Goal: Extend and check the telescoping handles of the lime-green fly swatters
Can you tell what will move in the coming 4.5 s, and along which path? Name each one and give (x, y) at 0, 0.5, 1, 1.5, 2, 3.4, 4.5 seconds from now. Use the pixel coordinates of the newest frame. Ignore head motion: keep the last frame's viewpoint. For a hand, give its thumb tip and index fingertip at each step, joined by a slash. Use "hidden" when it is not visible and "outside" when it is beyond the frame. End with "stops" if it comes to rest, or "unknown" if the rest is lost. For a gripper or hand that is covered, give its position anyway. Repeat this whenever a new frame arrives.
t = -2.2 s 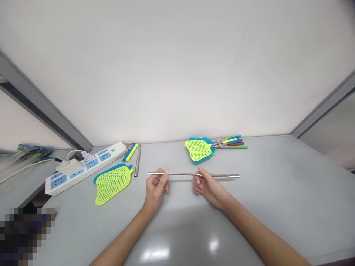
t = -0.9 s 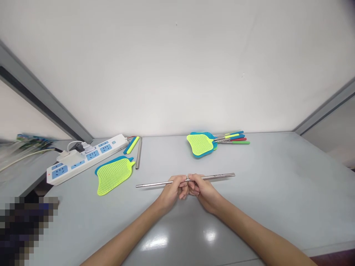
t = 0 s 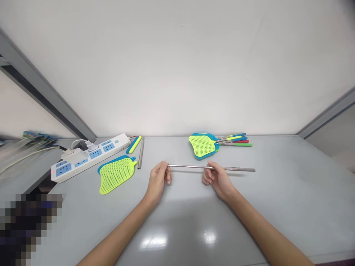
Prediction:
telescoping metal rod: (211, 168) (215, 170) (216, 172) (214, 174) (215, 173) (213, 177) (213, 175)
lime-green fly swatter head: (116, 175) (116, 175) (116, 175) (116, 175) (114, 174) (166, 203) (166, 205)
left hand: (167, 163)/(170, 171) (195, 188)/(191, 200) (196, 185)/(198, 198) (181, 175)/(181, 183) (134, 162)/(137, 163) (185, 189)/(181, 183) (189, 193)/(188, 187)
right hand: (210, 160)/(215, 176) (204, 168)/(209, 179) (197, 173)/(196, 186) (195, 171)/(201, 182) (197, 169)/(197, 180) (193, 175)/(192, 179) (193, 174)/(193, 182)

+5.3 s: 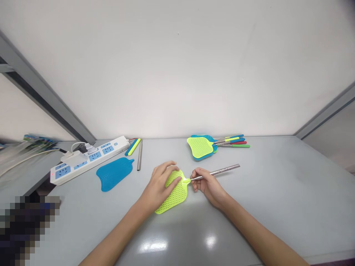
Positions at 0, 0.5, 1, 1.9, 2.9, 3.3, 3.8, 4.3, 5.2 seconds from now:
telescoping metal rod: (215, 173) (219, 169) (219, 173) (223, 173) (224, 168) (220, 173) (221, 173) (220, 176) (206, 176)
lime-green fly swatter head: (171, 190) (173, 181) (178, 187) (186, 190) (183, 184) (179, 186) (180, 188) (178, 188) (163, 182)
left hand: (179, 178)/(180, 172) (172, 168)/(176, 168) (177, 172)/(181, 175) (183, 176)/(185, 179) (183, 177)/(189, 175) (181, 176)/(185, 175) (185, 178)/(185, 178) (182, 178)/(183, 179) (148, 156)/(144, 150)
right hand: (198, 169)/(195, 177) (207, 161)/(201, 171) (220, 161)/(224, 173) (220, 161)/(224, 173) (228, 154)/(232, 163) (228, 158)/(233, 170) (229, 158)/(233, 171) (226, 161)/(231, 173) (216, 163)/(221, 171)

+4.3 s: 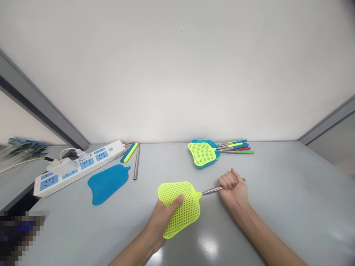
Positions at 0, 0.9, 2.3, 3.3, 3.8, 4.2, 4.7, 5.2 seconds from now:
telescoping metal rod: (224, 187) (208, 187) (207, 190) (205, 191) (216, 207) (213, 196) (211, 190) (216, 194)
lime-green fly swatter head: (180, 207) (164, 195) (163, 207) (161, 228) (216, 265) (186, 252) (182, 248) (242, 261)
lime-green handle grip: (131, 152) (131, 152) (129, 156) (153, 171) (173, 183) (178, 182) (182, 171) (167, 170)
left hand: (183, 192)/(184, 190) (145, 165)/(141, 158) (139, 165)/(137, 166) (154, 176)/(149, 160) (161, 184)/(166, 172) (163, 183)/(167, 171) (168, 185)/(172, 175) (155, 171)/(159, 172)
right hand: (231, 170)/(236, 184) (219, 172)/(225, 181) (217, 172)/(223, 182) (212, 171)/(216, 181) (214, 169)/(210, 175) (224, 166)/(214, 166) (215, 169)/(214, 165) (209, 171)/(204, 172)

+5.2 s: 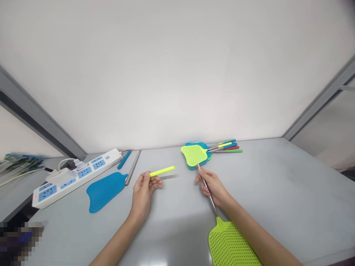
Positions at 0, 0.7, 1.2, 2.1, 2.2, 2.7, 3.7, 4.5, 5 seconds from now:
telescoping metal rod: (207, 190) (209, 188) (218, 183) (214, 181) (212, 183) (207, 183) stops
lime-green fly swatter head: (232, 248) (231, 250) (275, 244) (275, 205) (272, 204) (260, 192) (260, 183) (258, 182) (262, 183)
lime-green handle grip: (162, 171) (162, 173) (160, 175) (165, 177) (166, 177) (168, 178) (182, 184) (185, 187) (186, 186)
left hand: (150, 173)/(154, 175) (151, 173)/(154, 175) (150, 173)/(155, 174) (155, 174)/(160, 175) (156, 175)/(160, 175) (157, 175)/(161, 176) (168, 181)/(173, 186) (172, 183)/(175, 190) (173, 183)/(175, 191)
right hand: (200, 169)/(196, 171) (206, 165)/(201, 164) (208, 168)/(202, 161) (202, 171)/(193, 173) (200, 173)/(194, 174) (195, 175)/(192, 181) (195, 177)/(203, 184) (196, 174)/(193, 183) (201, 172)/(191, 180)

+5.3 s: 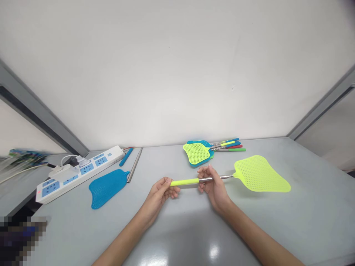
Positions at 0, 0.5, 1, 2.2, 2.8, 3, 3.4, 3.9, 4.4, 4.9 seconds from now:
telescoping metal rod: (208, 179) (211, 180) (212, 188) (207, 188) (209, 194) stops
lime-green fly swatter head: (260, 174) (246, 164) (236, 161) (230, 162) (231, 168) (230, 166) (231, 169) (233, 172) (237, 169) (232, 168)
lime-green handle grip: (184, 182) (193, 188) (198, 202) (195, 202) (196, 207) (198, 210) (198, 209) (199, 208) (195, 207) (196, 210)
left hand: (172, 179)/(175, 185) (183, 190)/(185, 194) (193, 202)/(192, 220) (192, 201)/(191, 218) (196, 206)/(194, 224) (198, 210)/(196, 229) (199, 210)/(196, 227) (198, 211)/(197, 226) (193, 207)/(201, 223) (198, 211)/(192, 226)
right hand: (210, 166)/(201, 172) (224, 159)/(223, 168) (217, 163)/(221, 178) (210, 167)/(212, 180) (212, 169)/(214, 174) (212, 170)/(212, 173) (213, 172)/(215, 175) (214, 174)/(215, 175) (217, 170)/(215, 175) (212, 171)/(214, 178)

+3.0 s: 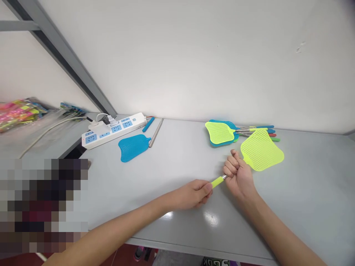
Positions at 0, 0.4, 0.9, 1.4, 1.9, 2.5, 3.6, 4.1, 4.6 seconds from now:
telescoping metal rod: (227, 174) (229, 176) (229, 175) (229, 174) (228, 175) (227, 174) (229, 175) (228, 175) (225, 163)
lime-green fly swatter head: (262, 151) (262, 154) (263, 158) (273, 155) (263, 153) (261, 154) (263, 156) (262, 154) (256, 138)
lime-green handle grip: (214, 184) (215, 184) (216, 183) (212, 180) (213, 184) (211, 183) (213, 183) (213, 183) (210, 175)
left hand: (215, 184)/(209, 198) (216, 184)/(210, 197) (215, 185)/(211, 197) (211, 180)/(216, 195) (216, 185)/(207, 196) (215, 185)/(204, 194) (215, 185)/(204, 193) (215, 186)/(205, 195) (211, 173)/(205, 187)
right hand: (236, 151)/(236, 153) (236, 153)/(238, 157) (236, 155)/(239, 157) (244, 151)/(241, 156) (236, 152)/(238, 159) (233, 153)/(236, 158) (235, 156)/(239, 161) (234, 155)/(237, 161) (244, 145)/(236, 145)

